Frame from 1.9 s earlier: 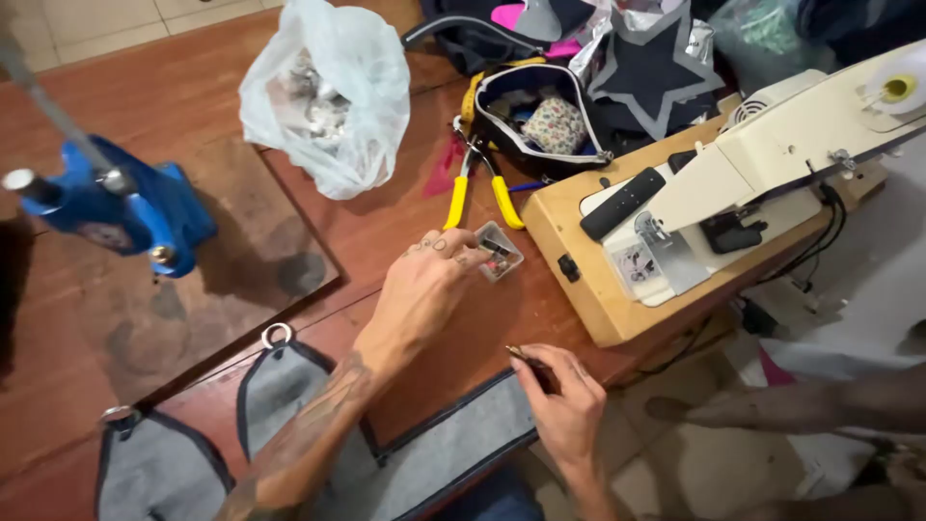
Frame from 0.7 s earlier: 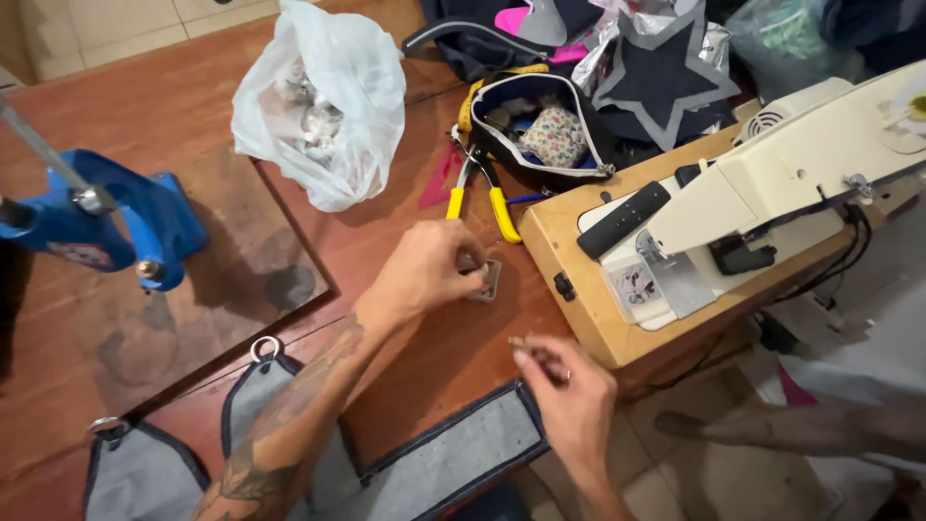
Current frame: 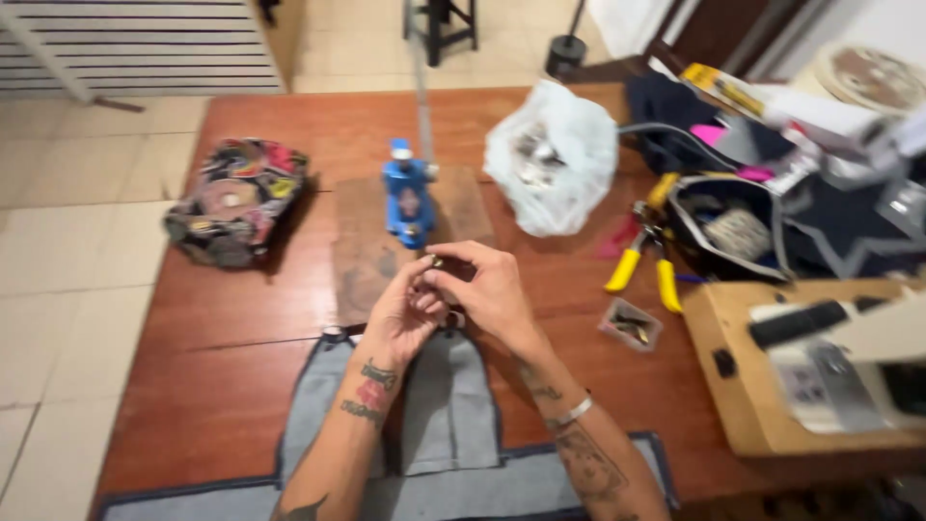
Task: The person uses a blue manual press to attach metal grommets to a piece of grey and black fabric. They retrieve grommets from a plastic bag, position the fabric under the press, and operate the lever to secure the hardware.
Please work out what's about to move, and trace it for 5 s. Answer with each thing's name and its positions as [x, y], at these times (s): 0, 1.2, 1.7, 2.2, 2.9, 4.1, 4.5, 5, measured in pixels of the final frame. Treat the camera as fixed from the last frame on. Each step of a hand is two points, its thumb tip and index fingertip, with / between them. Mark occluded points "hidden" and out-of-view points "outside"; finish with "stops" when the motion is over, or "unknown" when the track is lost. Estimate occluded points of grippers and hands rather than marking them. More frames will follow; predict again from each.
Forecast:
left hand: [431, 258]/[430, 272] [406, 241]/[416, 220] [399, 237]/[414, 214] [369, 224]/[395, 208] [382, 233]/[385, 193] [423, 261]/[408, 203] [422, 245]/[414, 226] [406, 246]/[384, 192]
right hand: [424, 276]/[426, 251] [414, 224]/[452, 212] [405, 230]/[422, 223] [399, 240]/[406, 216] [404, 252]/[427, 186] [416, 260]/[412, 213] [414, 266]/[411, 207] [415, 256]/[425, 210]

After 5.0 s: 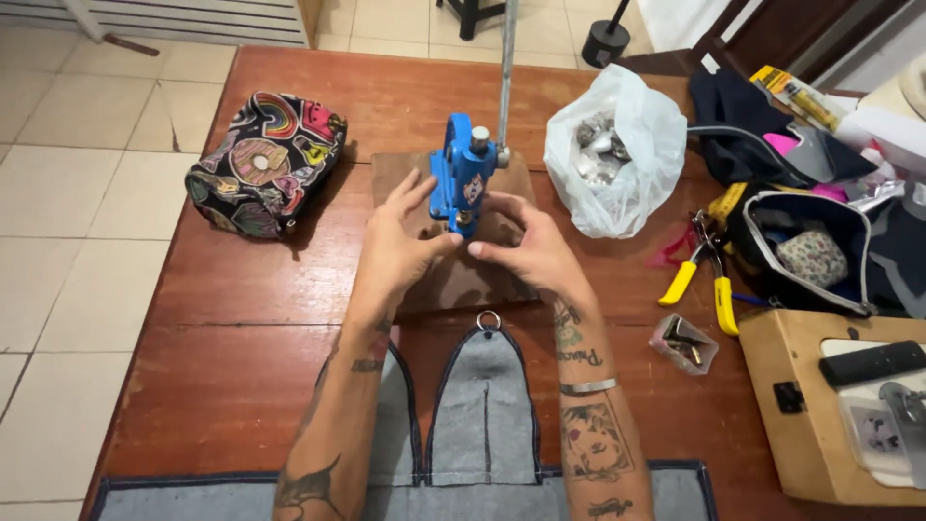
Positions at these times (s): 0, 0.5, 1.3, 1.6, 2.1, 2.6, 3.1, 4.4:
left hand: [458, 241]/[437, 178] [464, 240]/[461, 204] [446, 237]/[441, 185] [441, 235]/[445, 192] [457, 240]/[463, 209] [454, 243]/[448, 188] [456, 239]/[458, 205] [461, 245]/[466, 202]
right hand: [464, 253]/[477, 202] [459, 259]/[458, 209] [460, 252]/[468, 200] [456, 253]/[469, 192] [456, 259]/[457, 199] [465, 259]/[467, 210] [462, 257]/[466, 202] [465, 263]/[462, 216]

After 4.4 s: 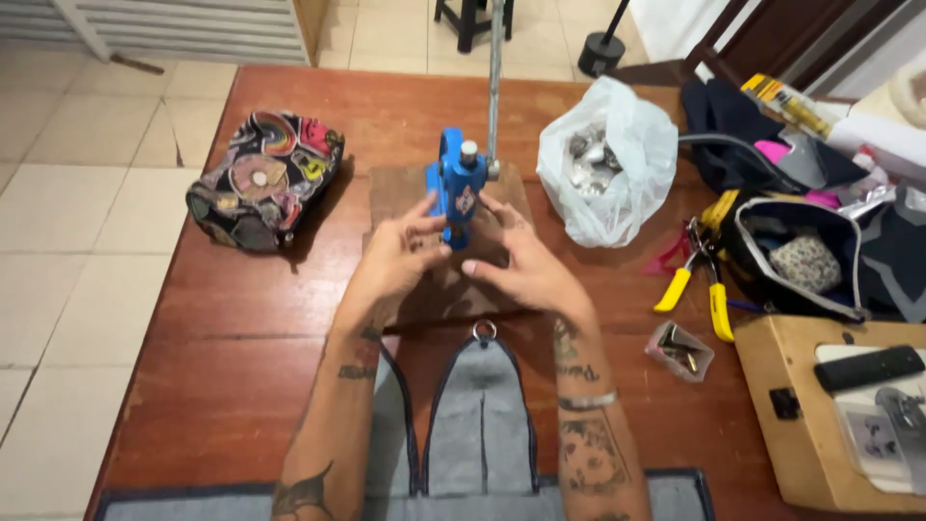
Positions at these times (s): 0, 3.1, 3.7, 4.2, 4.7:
grey and black fabric piece with rings: [425, 470] [165, 183] [319, 373] [297, 325] [297, 325]
left hand: [455, 257]/[460, 214] outside [297, 344]/[323, 324] [603, 183]/[618, 176] [536, 225]/[556, 224]
right hand: [459, 274]/[456, 228] [600, 496]/[627, 474] [601, 185]/[585, 183] [629, 225]/[634, 222] [631, 159]/[631, 149]

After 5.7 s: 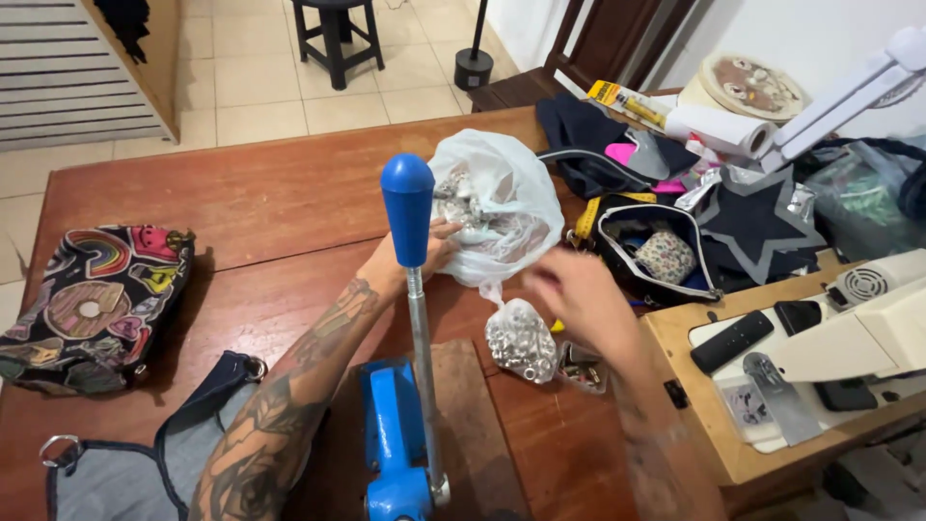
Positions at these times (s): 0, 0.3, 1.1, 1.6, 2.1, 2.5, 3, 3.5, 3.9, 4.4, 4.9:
white plastic bag of hardware: [489, 205] [491, 208] [485, 199] [503, 189] [499, 201] [418, 166] [438, 178] stops
small clear bag of metal grommets: [519, 339] [519, 339] [519, 339] [519, 339] [519, 339] [523, 352] [499, 300] [509, 318] [497, 304] [470, 299] [473, 299]
left hand: [451, 260]/[461, 252] [450, 244]/[465, 232] [442, 256]/[457, 245] [465, 250]/[482, 240] [465, 245]/[475, 240] [422, 240]/[432, 223] [441, 307]/[451, 272] [492, 302]/[507, 281] [491, 296]/[498, 256] [468, 266]/[463, 263] [471, 260]/[471, 250]
right hand: [526, 285]/[525, 272] [489, 219]/[498, 216] [449, 196]/[444, 167] [523, 185]/[503, 172] [525, 207]/[505, 165] [510, 343]/[524, 297] [516, 293]/[519, 263] [558, 312]/[576, 280] [507, 253]/[511, 245] [489, 274]/[484, 265] [490, 265]/[484, 259]

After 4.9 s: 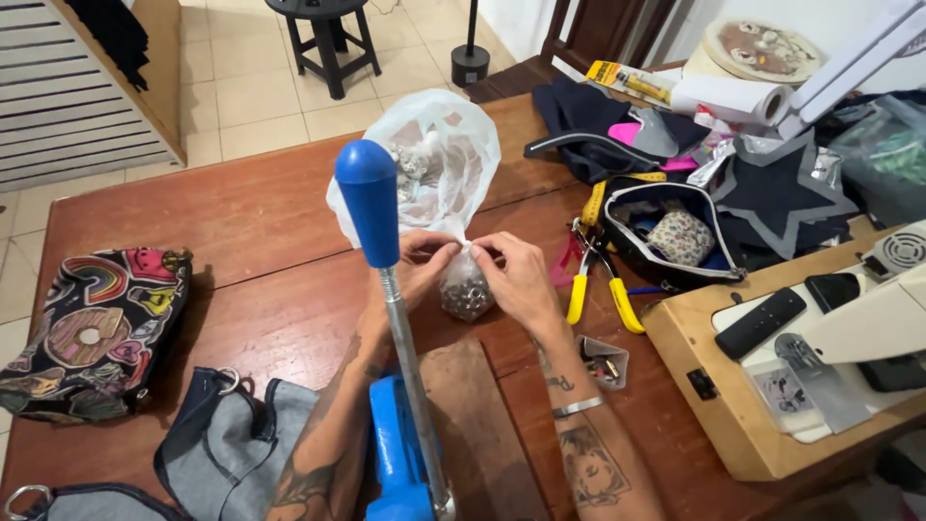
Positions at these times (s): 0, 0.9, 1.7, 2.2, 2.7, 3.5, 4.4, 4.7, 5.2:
small clear bag of metal grommets: [466, 287] [460, 290] [458, 294] [455, 294] [453, 292] [450, 297] [448, 306] [449, 299] [472, 294]
left hand: [457, 246]/[457, 237] [455, 251]/[462, 241] [457, 259]/[454, 256] [457, 258]/[453, 256] [450, 252]/[447, 254] [454, 261]/[449, 266] [460, 262]/[451, 270] [446, 262]/[436, 268] [464, 263]/[470, 254]
right hand: [475, 250]/[469, 245] [463, 253]/[460, 252] [464, 265]/[470, 247] [458, 269]/[468, 267] [464, 259]/[465, 249] [467, 268]/[466, 267] [468, 276]/[474, 268] [481, 259]/[482, 259] [481, 256]/[476, 253]

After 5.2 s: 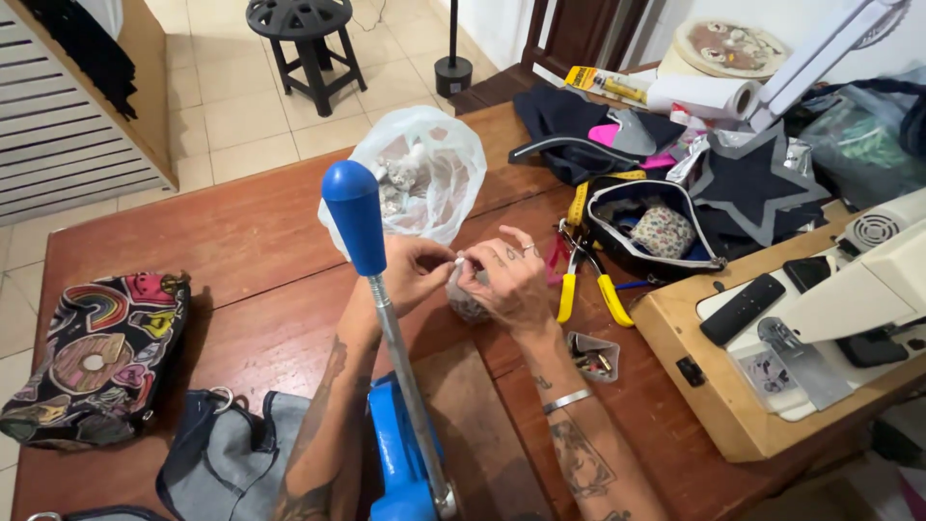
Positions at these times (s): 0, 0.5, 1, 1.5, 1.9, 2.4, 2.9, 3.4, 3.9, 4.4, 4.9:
small clear bag of metal grommets: [464, 298] [460, 302] [446, 301] [452, 301] [455, 298] [449, 291] [452, 274] [466, 304] [466, 304] [464, 305] [466, 312]
left hand: [453, 268]/[459, 259] [449, 266]/[449, 265] [442, 263]/[436, 265] [445, 261]/[440, 263] [465, 266]/[468, 225] [443, 239]/[429, 227] [423, 239]/[417, 234] [469, 281]/[472, 272] [470, 277]/[475, 269] [454, 269]/[460, 262] [469, 323]/[482, 292]
right hand: [469, 260]/[463, 258] [459, 266]/[456, 263] [453, 263]/[448, 254] [468, 246]/[463, 238] [473, 229]/[470, 207] [473, 229]/[474, 211] [492, 229]/[497, 213] [497, 230]/[489, 225] [486, 238]/[474, 233] [484, 268]/[461, 269] [473, 297]/[491, 291]

